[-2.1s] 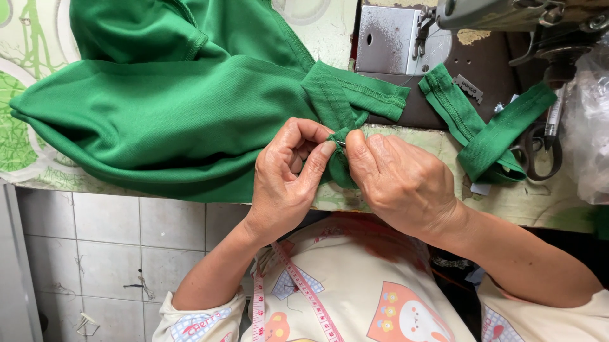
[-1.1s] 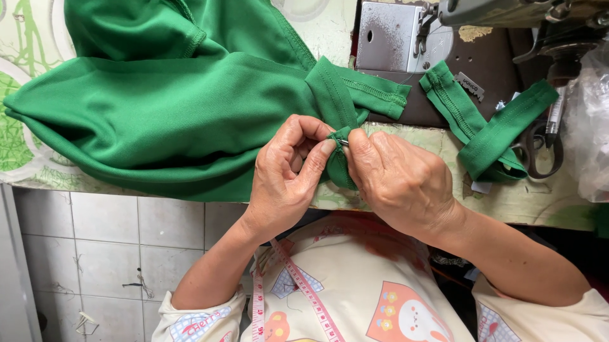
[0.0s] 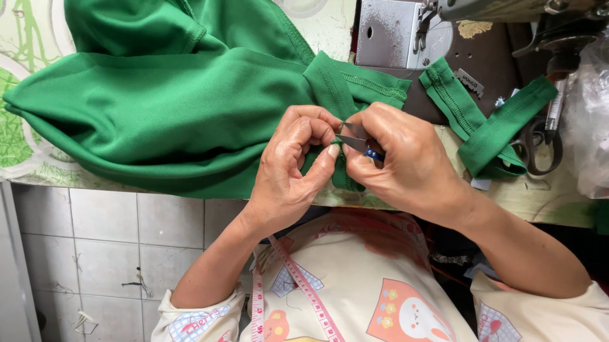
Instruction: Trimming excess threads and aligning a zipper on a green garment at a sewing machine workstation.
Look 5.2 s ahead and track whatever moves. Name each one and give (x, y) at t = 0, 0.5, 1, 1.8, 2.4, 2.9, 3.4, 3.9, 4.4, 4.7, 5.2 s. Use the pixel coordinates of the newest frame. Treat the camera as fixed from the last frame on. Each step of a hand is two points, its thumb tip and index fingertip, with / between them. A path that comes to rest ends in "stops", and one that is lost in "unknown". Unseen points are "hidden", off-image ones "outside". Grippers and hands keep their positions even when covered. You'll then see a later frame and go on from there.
blue-handled thread snips: (367, 147) (380, 129) (374, 141) (359, 147) (351, 145) (349, 146) (390, 147) (367, 150) (390, 127) (402, 127) (398, 120)
left hand: (334, 146)/(330, 153) (332, 144)/(329, 150) (333, 143)/(333, 143) (334, 144)/(333, 146) (335, 144)/(334, 145) (335, 145)/(333, 150) (340, 147)/(338, 151) (336, 149)/(332, 152) (338, 143)/(335, 148) (345, 143)/(326, 132) (340, 138)/(333, 136)
right hand: (359, 146)/(356, 141) (346, 140)/(354, 145) (369, 150)/(374, 138) (355, 153)/(360, 151) (357, 149)/(360, 141) (360, 145)/(362, 145) (356, 143)/(358, 133) (360, 149)/(360, 143) (354, 139)/(360, 141) (365, 138)/(364, 132) (360, 135)/(363, 124)

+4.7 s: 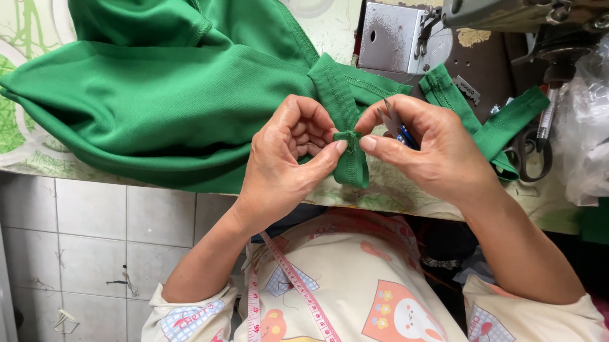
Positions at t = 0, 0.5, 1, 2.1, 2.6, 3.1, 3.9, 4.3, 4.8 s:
blue-handled thread snips: (400, 130) (396, 123) (395, 139) (392, 136) (421, 116) (414, 126) (437, 115) (395, 144) (395, 141)
left hand: (345, 144)/(326, 132) (339, 138)/(333, 136) (344, 142)/(335, 133) (351, 149)/(341, 141) (342, 140)/(343, 134) (346, 135)/(341, 131) (332, 138)/(328, 126) (346, 142)/(336, 120) (345, 139)/(339, 128)
right hand: (363, 140)/(362, 134) (359, 137)/(362, 126) (359, 136)/(363, 135) (362, 139)/(373, 145) (389, 112)/(401, 124) (388, 121)/(395, 123) (399, 127)/(399, 129) (354, 154)/(355, 124) (353, 158)/(356, 128)

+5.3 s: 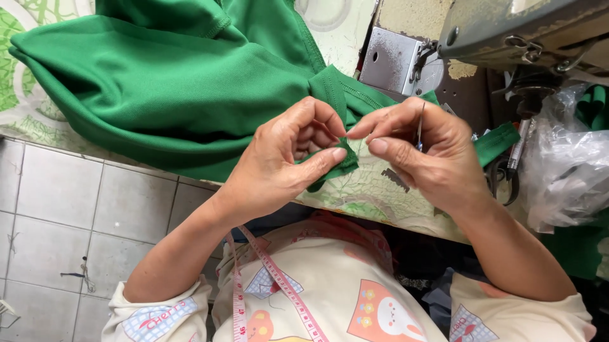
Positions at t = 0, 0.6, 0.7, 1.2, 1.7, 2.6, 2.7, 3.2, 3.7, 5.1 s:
blue-handled thread snips: (420, 141) (414, 122) (413, 120) (372, 144) (363, 142) (362, 147) (369, 140) (362, 143) (362, 146) (390, 148)
left hand: (344, 151)/(340, 139) (314, 153)/(298, 147) (293, 144)/(274, 136) (330, 144)/(338, 140) (336, 142)/(340, 131) (336, 144)/(336, 134) (336, 144)/(336, 136) (335, 144)/(335, 135) (336, 144)/(334, 134) (339, 152)/(341, 135)
right hand: (374, 142)/(381, 141) (399, 127)/(370, 134) (414, 116)/(396, 103) (362, 151)/(365, 149) (356, 149)/(357, 146) (350, 149)/(353, 150) (359, 145)/(361, 151) (353, 148)/(355, 146) (350, 149)/(353, 152) (362, 139)/(372, 146)

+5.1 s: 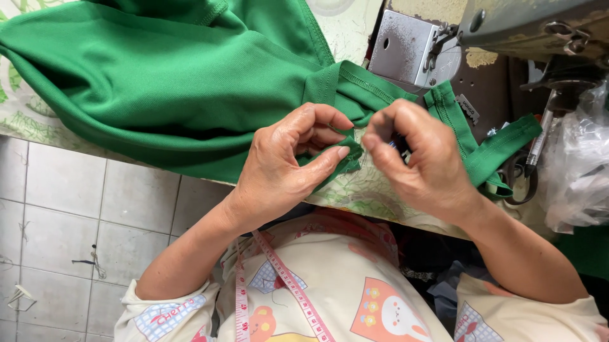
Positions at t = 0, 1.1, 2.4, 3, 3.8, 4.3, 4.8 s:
blue-handled thread snips: (400, 144) (404, 149) (402, 154) (395, 162) (402, 150) (399, 146) (397, 147)
left hand: (345, 150)/(347, 132) (341, 152)/(336, 140) (339, 145)/(333, 137) (345, 144)/(342, 148) (337, 143)/(337, 148) (345, 150)/(334, 130) (340, 143)/(338, 135)
right hand: (369, 135)/(379, 143) (375, 139)/(377, 147) (357, 154)/(360, 154) (358, 151)/(363, 154) (360, 146)/(357, 144) (357, 144)/(365, 151) (357, 146)/(364, 135)

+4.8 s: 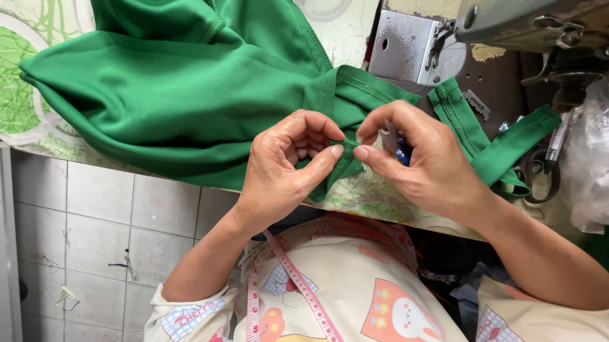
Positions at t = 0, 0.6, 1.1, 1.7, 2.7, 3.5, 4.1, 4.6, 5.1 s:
blue-handled thread snips: (399, 149) (365, 147) (362, 148) (392, 152) (400, 141) stops
left hand: (340, 148)/(338, 140) (341, 146)/(338, 140) (341, 147)/(334, 137) (343, 148)/(331, 138) (356, 141)/(348, 129) (346, 138)/(343, 127) (350, 146)/(341, 132) (352, 142)/(350, 135) (353, 140)/(347, 142)
right hand: (358, 150)/(365, 138) (361, 151)/(364, 141) (355, 158)/(359, 147) (360, 156)/(361, 156) (359, 144)/(369, 134) (374, 141)/(374, 126) (371, 140)/(374, 128) (364, 144)/(379, 127) (365, 143)/(381, 124)

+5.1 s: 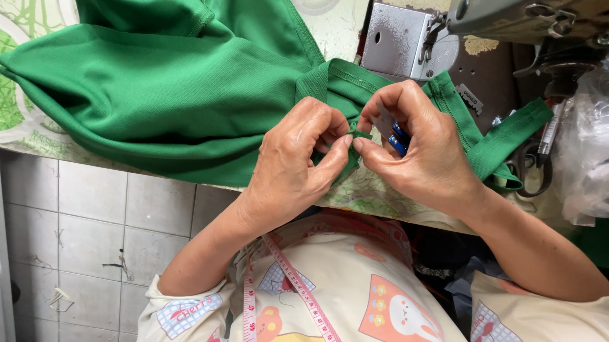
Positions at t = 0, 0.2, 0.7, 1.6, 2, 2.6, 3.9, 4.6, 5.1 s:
blue-handled thread snips: (396, 136) (396, 135) (400, 130) (357, 150) (371, 154) (369, 155) (373, 164) (393, 145) (393, 144)
left hand: (345, 136)/(339, 138) (343, 138)/(340, 140) (341, 140)/(339, 144) (325, 128)/(324, 130) (329, 130)/(328, 129) (332, 132)/(330, 131) (333, 132)/(333, 132) (322, 126)/(321, 128) (336, 140)/(336, 138)
right hand: (358, 139)/(373, 119) (364, 138)/(374, 120) (359, 140)/(380, 121) (357, 157)/(347, 173) (357, 139)/(352, 173) (357, 141)/(352, 173) (355, 140)/(359, 171) (356, 156)/(373, 149) (359, 137)/(363, 135)

